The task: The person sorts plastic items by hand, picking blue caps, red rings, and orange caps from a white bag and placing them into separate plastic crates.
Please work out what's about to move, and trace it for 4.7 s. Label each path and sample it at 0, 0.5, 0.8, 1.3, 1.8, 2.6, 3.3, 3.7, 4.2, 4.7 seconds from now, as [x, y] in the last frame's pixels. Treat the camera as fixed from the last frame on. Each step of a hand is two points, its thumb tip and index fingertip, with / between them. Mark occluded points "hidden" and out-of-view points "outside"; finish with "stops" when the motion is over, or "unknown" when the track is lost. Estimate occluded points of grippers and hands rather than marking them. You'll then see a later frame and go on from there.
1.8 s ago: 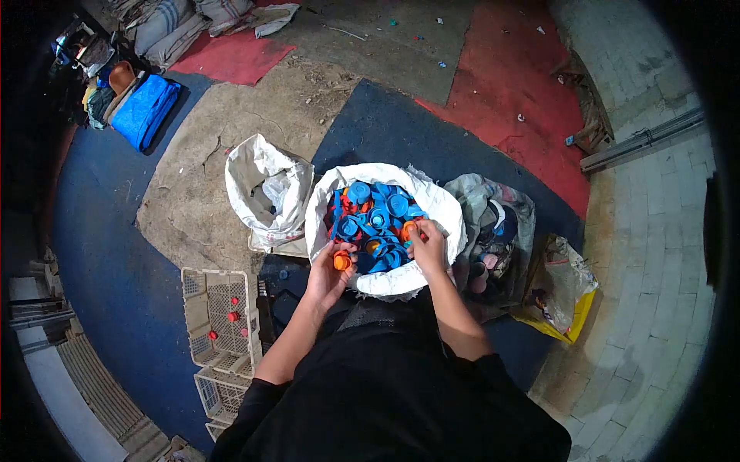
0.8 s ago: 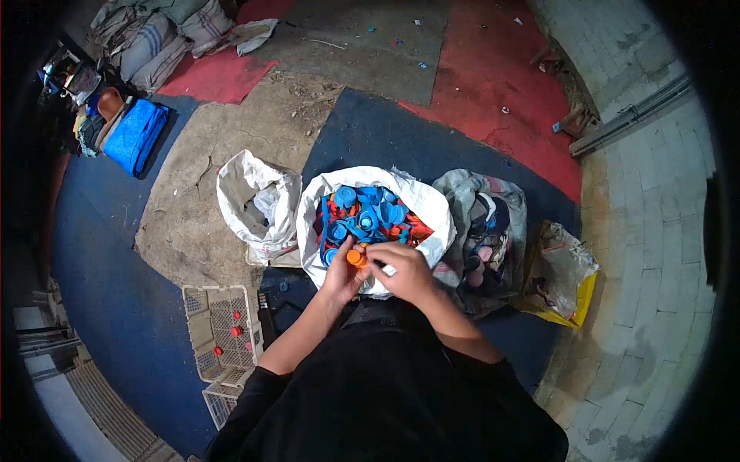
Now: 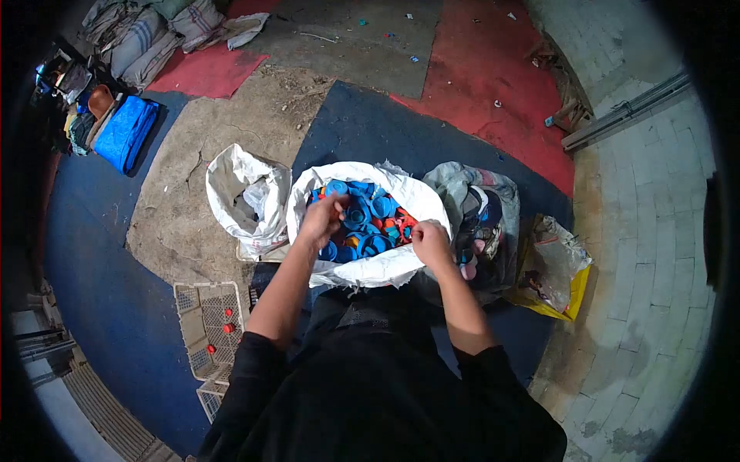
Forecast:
handful of orange caps: [340, 214] [309, 212] [298, 223] [344, 249] [353, 241] [291, 235] [284, 238] [284, 232] [309, 231] [333, 228]
left hand: [333, 193]/[335, 210] [305, 190]/[309, 207] [290, 204]/[298, 219] [335, 232]/[352, 238] [343, 223]/[367, 225] [286, 218]/[292, 234] [283, 222]/[289, 238] [284, 220]/[295, 227] [307, 219]/[326, 211] [332, 211]/[347, 216]
right hand: [417, 233]/[416, 229] [394, 230]/[393, 227] [392, 236]/[394, 235] [401, 230]/[399, 228] [381, 231]/[381, 226] [361, 227]/[353, 216] [354, 201]/[357, 195] [341, 198]/[337, 196] [353, 215]/[355, 201] [342, 249]/[340, 239]

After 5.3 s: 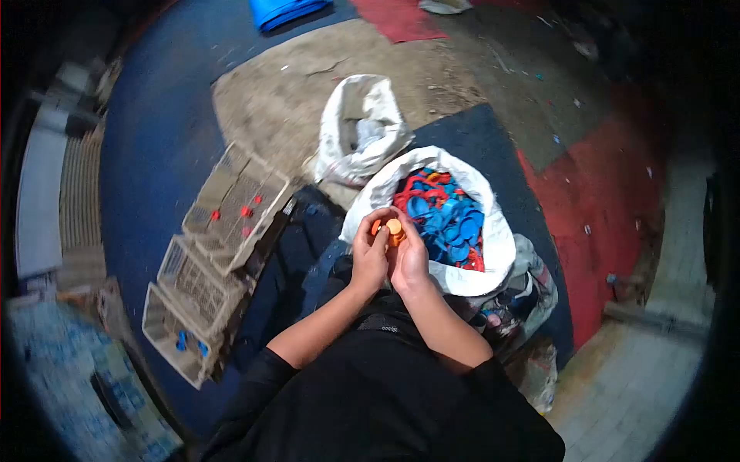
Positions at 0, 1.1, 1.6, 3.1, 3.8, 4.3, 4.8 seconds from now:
handful of orange caps: [390, 230] [189, 395] [172, 345] [187, 314] hidden hidden hidden
white sack of plastic caps: [437, 219] [437, 219] [437, 219] [437, 219] [436, 229] [426, 229] [419, 226]
left hand: [386, 229]/[389, 212] [206, 371]/[202, 365] [191, 330]/[190, 328] [266, 288]/[274, 284] [407, 275]/[414, 275] [398, 307]/[404, 297] [492, 263]/[492, 258]
right hand: [409, 217]/[391, 209] [211, 368]/[206, 360] [194, 319]/[191, 321] [432, 318]/[441, 308] [450, 299]/[453, 291] [475, 286]/[469, 282] [470, 286]/[464, 277]

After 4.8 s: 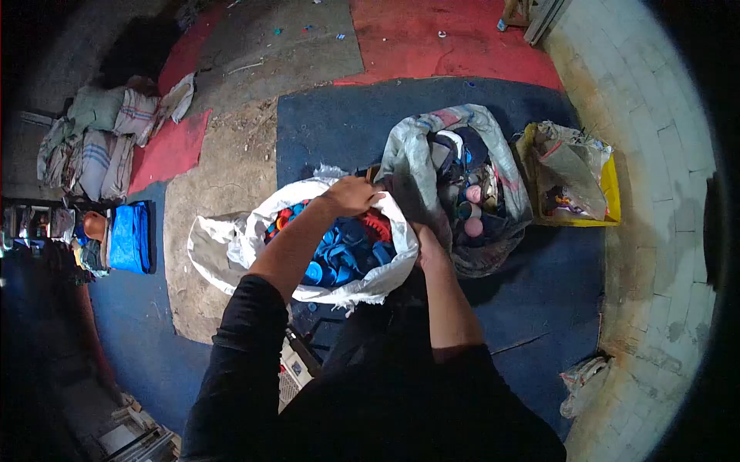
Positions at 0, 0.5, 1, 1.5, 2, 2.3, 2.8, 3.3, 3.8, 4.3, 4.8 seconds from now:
stack of blue caps: hidden hidden hidden hidden hidden hidden [329, 244] [278, 284] [269, 298] [273, 296] [280, 292]
left hand: [380, 199]/[379, 192] [373, 186]/[372, 177] [308, 175]/[308, 179] [277, 176]/[274, 168] [262, 258]/[258, 239] [271, 283]/[271, 270] [302, 283]/[303, 264] [257, 286]/[273, 269] [253, 302]/[265, 287] [255, 298]/[265, 284] [259, 292]/[272, 278]
right hand: [406, 222]/[394, 225] [386, 190]/[386, 191] [373, 181]/[373, 173] [355, 184]/[353, 189] [336, 212]/[311, 198] [338, 235]/[317, 213] [333, 254]/[324, 241] [311, 283]/[315, 274] [318, 271]/[326, 256] [320, 284]/[319, 265] [326, 261]/[324, 261]

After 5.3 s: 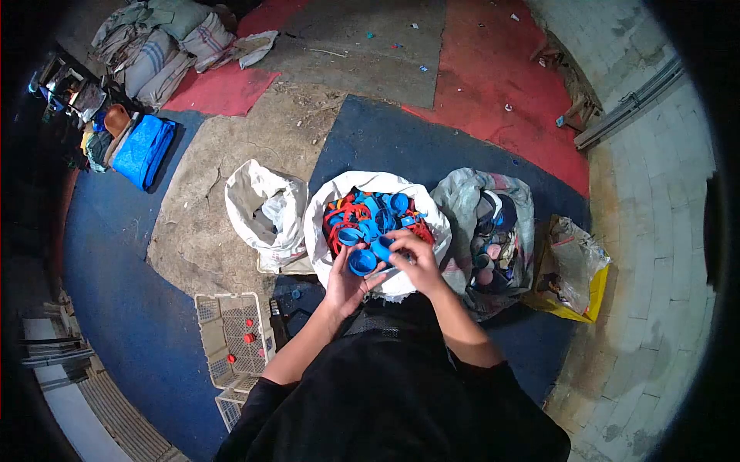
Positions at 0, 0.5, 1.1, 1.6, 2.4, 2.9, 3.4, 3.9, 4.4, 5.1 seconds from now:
stack of blue caps: [362, 262] [328, 263] [325, 296] [327, 286] [346, 262] [345, 260] [332, 287] [333, 286] [342, 267] [352, 270]
left hand: [342, 246]/[365, 247] [315, 249]/[322, 248] [324, 283]/[328, 283] [327, 273]/[331, 273] [329, 249]/[345, 249] [333, 245]/[340, 244] [337, 277]/[337, 274] [339, 274]/[340, 271] [327, 248]/[340, 250] [351, 249]/[357, 242]
right hand: [391, 258]/[391, 254] [357, 268]/[352, 262] [345, 273]/[341, 266] [360, 256]/[364, 238] [370, 250]/[383, 238] [359, 271]/[359, 250] [388, 242]/[395, 235] [362, 271]/[364, 262] [405, 236]/[392, 234] [355, 278]/[355, 261]

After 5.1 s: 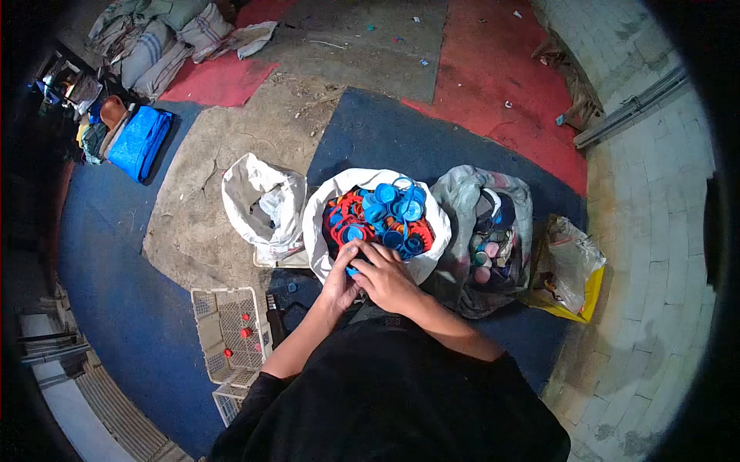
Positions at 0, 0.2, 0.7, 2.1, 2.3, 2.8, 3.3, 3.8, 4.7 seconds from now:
stack of blue caps: [353, 269] [339, 269] [319, 276] [322, 276] [326, 276] [342, 264] [348, 262] [358, 257] [339, 273]
left hand: [352, 249]/[357, 241] [339, 267]/[339, 252] [320, 277]/[317, 261] [322, 274]/[320, 259] [328, 275]/[325, 258] [350, 265]/[343, 247] [351, 260]/[347, 245] [340, 244]/[351, 240] [339, 278]/[337, 253]
right hand: [355, 278]/[356, 261] [354, 268]/[350, 261] [371, 252]/[382, 244] [342, 238]/[340, 230] [347, 243]/[345, 231] [363, 245]/[364, 231] [383, 250]/[391, 234] [398, 245]/[390, 234] [361, 225]/[366, 211]

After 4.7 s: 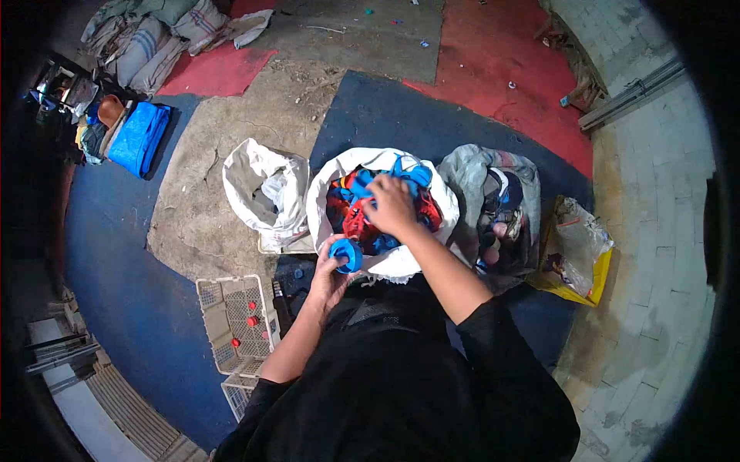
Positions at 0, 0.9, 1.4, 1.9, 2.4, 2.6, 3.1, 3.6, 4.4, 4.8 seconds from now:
stack of blue caps: [345, 255] [337, 256] [336, 264] [334, 262] [335, 263] [337, 259] [357, 237] [377, 238] [336, 386] outside
left hand: [345, 260]/[342, 235] [336, 259]/[332, 238] [339, 266]/[331, 247] [334, 262]/[330, 244] [337, 261]/[333, 244] [339, 259]/[335, 241] [359, 233]/[353, 221] [364, 241]/[366, 219] [338, 393]/[322, 386] outside
right hand: [366, 205]/[371, 191] [382, 209]/[389, 205] [351, 239]/[360, 226] [342, 230]/[341, 220] [342, 218]/[347, 197] [381, 207]/[370, 196] [391, 232]/[401, 196] [379, 248]/[386, 239] [346, 390]/[336, 379] [358, 461]/[348, 460]

